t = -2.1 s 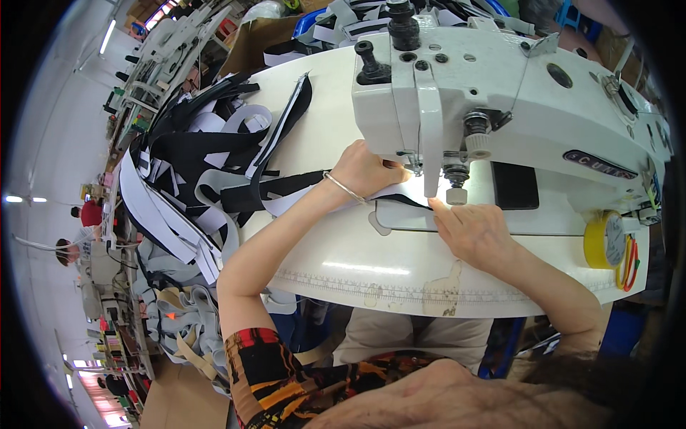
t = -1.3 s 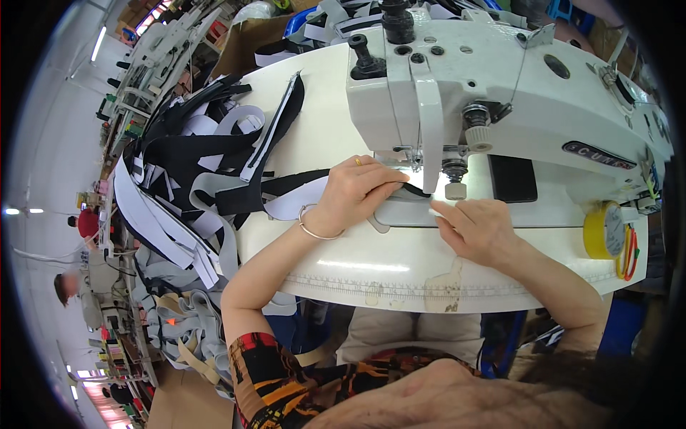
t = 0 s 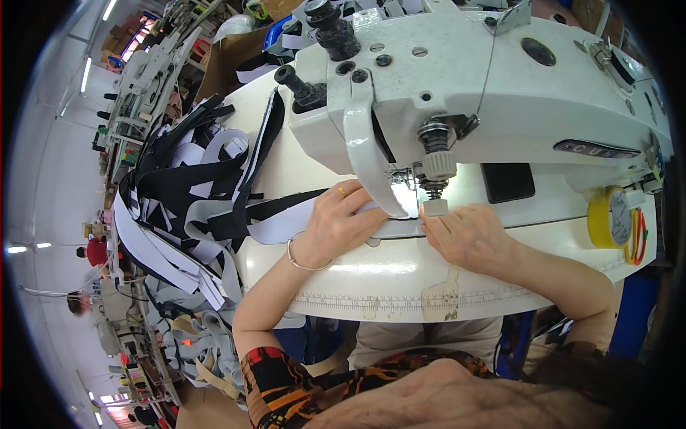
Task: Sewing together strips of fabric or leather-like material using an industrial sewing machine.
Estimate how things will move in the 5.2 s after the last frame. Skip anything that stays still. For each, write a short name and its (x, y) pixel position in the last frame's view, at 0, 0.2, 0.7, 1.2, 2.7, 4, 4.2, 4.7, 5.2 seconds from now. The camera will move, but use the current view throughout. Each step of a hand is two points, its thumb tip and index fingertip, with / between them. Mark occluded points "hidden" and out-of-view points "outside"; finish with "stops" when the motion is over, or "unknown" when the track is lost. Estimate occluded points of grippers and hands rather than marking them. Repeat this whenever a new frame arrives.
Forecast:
left hand: (378, 217)/(389, 206) (381, 218)/(390, 208) (387, 216)/(397, 205) (390, 211)/(400, 200) (382, 196)/(390, 190) (383, 193)/(390, 191) (383, 190)/(392, 187) (384, 182)/(391, 177) (390, 175)/(394, 168)
right hand: (430, 229)/(426, 215) (429, 231)/(428, 215) (433, 224)/(430, 210) (433, 222)/(440, 221) (434, 207)/(430, 199) (442, 181)/(449, 180) (429, 198)/(445, 201) (433, 188)/(433, 180) (438, 186)/(424, 169)

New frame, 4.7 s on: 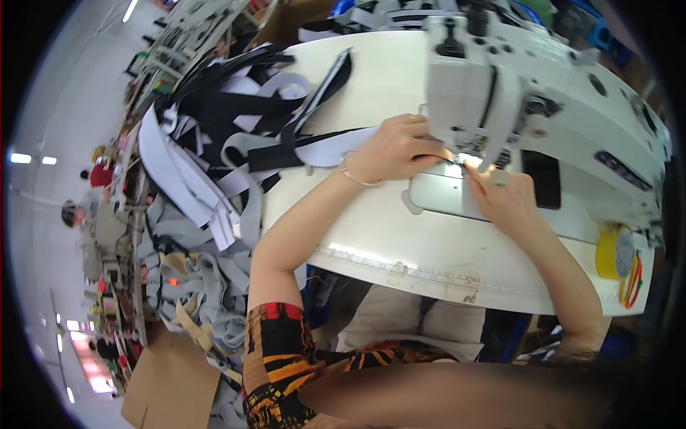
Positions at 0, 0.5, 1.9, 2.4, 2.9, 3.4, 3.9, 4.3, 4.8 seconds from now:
white and black fabric strip with stripe: (293, 145) (293, 149) (318, 85) (305, 155) (315, 156) (374, 45) (346, 149) stops
grey fabric strip: (234, 148) (236, 150) (272, 180) (305, 168) (296, 211) (316, 195) (315, 192) (317, 196) (324, 192)
black fabric strip: (268, 159) (271, 158) hidden (352, 114) (352, 114) (352, 114) (320, 108) (353, 112) (325, 87)
left hand: (436, 162)/(443, 159) (443, 157)/(449, 152) (272, 222)/(266, 207) (356, 235)/(359, 224) (318, 155)/(314, 154) (334, 28)/(338, 31) (286, 92)/(297, 74) (289, 99)/(298, 83) (293, 89)/(293, 65)
right hand: (474, 182)/(476, 174) (480, 181)/(472, 162) (368, 89)/(372, 75) (354, 266)/(365, 269) (452, 213)/(449, 199) (435, 247)/(437, 233) (440, 240)/(439, 230) (437, 235)/(437, 228) (442, 227)/(444, 222)

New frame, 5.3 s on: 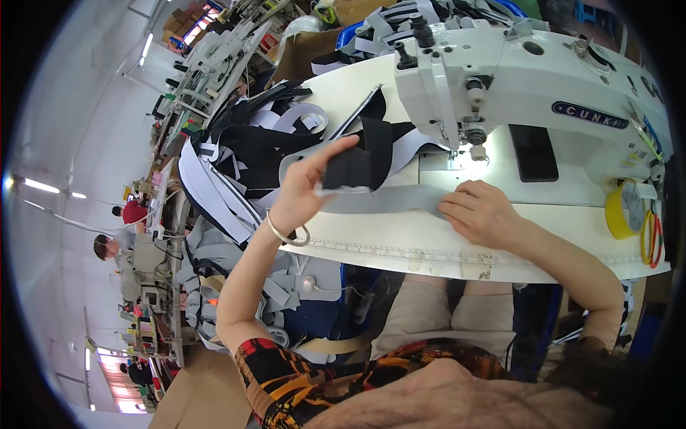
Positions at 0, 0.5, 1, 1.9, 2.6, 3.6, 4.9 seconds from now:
white and black fabric strip with stripe: (399, 152) (399, 152) (399, 152) (399, 152) (399, 152) (399, 152) (350, 167)
grey fabric strip: (370, 201) (345, 203) (315, 198) (305, 173) (303, 172) (299, 172) (337, 196)
black fabric strip: (359, 161) (361, 137) (412, 188) (444, 193) (448, 180) (456, 185) (431, 173)
left hand: (344, 184)/(355, 141) (327, 186)/(327, 168) (398, 201)/(408, 181) (419, 190)/(444, 170) (422, 184)/(444, 168) (426, 188)/(443, 179) (348, 103)/(343, 105)
right hand: (450, 215)/(445, 206) (360, 138)/(377, 151) (408, 204)/(405, 192) (461, 216)/(470, 212) (460, 212)/(466, 199) (459, 213)/(467, 202) (470, 194)/(466, 179)

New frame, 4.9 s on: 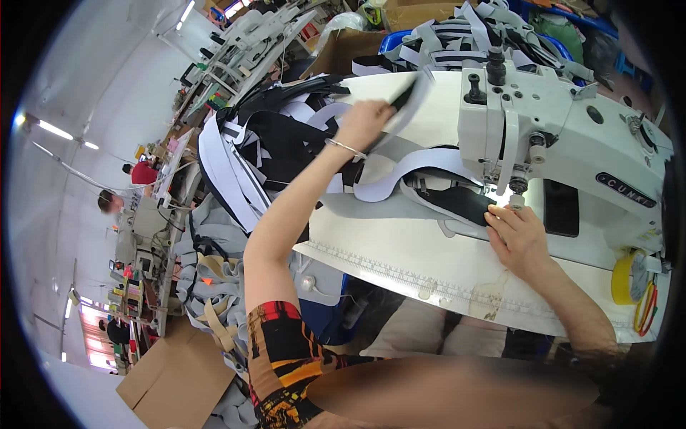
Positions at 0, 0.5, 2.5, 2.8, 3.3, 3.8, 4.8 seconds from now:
white and black fabric strip with stripe: (375, 177) (323, 97) (402, 169) (399, 173) (396, 180) (395, 183) (380, 187)
grey fabric strip: (359, 206) (367, 198) (353, 181) (352, 185) (350, 191) (350, 196) hidden
black fabric strip: (456, 201) (454, 199) (473, 222) (470, 220) hidden hidden hidden
left hand: (386, 112)/(381, 113) (214, 75)/(216, 81) (450, 210)/(465, 201) (451, 216)/(470, 205) (451, 221)/(474, 217) (453, 221)/(474, 216) (472, 208)/(454, 199)
right hand: (491, 231)/(490, 216) (493, 228)/(491, 215) (489, 235)/(489, 225) (492, 235)/(492, 223) (492, 244)/(494, 233) (490, 247)/(492, 238) (492, 234)/(491, 219)

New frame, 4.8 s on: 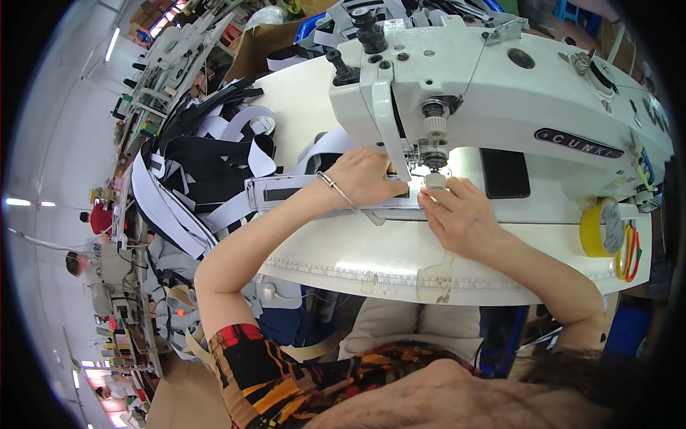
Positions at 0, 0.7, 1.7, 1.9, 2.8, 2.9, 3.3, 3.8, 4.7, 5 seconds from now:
white and black fabric strip with stripe: (295, 190) (300, 193) (304, 167) (301, 159) (310, 173) (310, 171) (309, 160) (304, 161) (304, 154) (306, 145)
left hand: (402, 187)/(383, 180) (405, 183)/(397, 176) (397, 167)/(393, 149) (393, 170)/(392, 151) (385, 190)/(404, 185) (385, 189)/(402, 184) (385, 186)/(398, 183) (387, 182)/(401, 178) (389, 178)/(397, 176) (389, 171)/(400, 166)
right hand: (430, 210)/(425, 195) (435, 205)/(430, 190) (443, 176)/(452, 178) (440, 182)/(447, 182) (437, 202)/(424, 186) (436, 201)/(423, 185) (434, 199)/(420, 185) (442, 183)/(441, 175) (458, 153)/(461, 148) (451, 167)/(455, 166)

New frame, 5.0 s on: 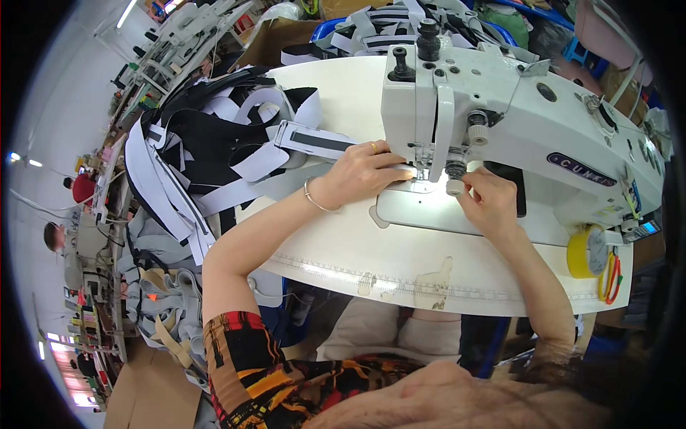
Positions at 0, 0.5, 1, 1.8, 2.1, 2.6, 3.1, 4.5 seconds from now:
white and black fabric strip with stripe: (316, 140) (315, 142) (318, 143) (384, 34) hidden hidden hidden hidden
grey fabric strip: hidden hidden hidden hidden hidden (209, 293) (224, 294) (137, 253)
left hand: (393, 178)/(405, 175) (396, 175)/(408, 172) (395, 162)/(407, 154) (391, 66)/(411, 52) (229, 201)/(240, 187) (251, 297)/(253, 297) (223, 299)/(223, 287) (102, 238)/(100, 234)
right hand: (455, 182)/(459, 182) (454, 192)/(458, 193) (450, 196)/(458, 199) (441, 219)/(444, 220) (440, 218)/(443, 219) (451, 210)/(451, 210) (460, 199)/(460, 199) (451, 196)/(453, 197)

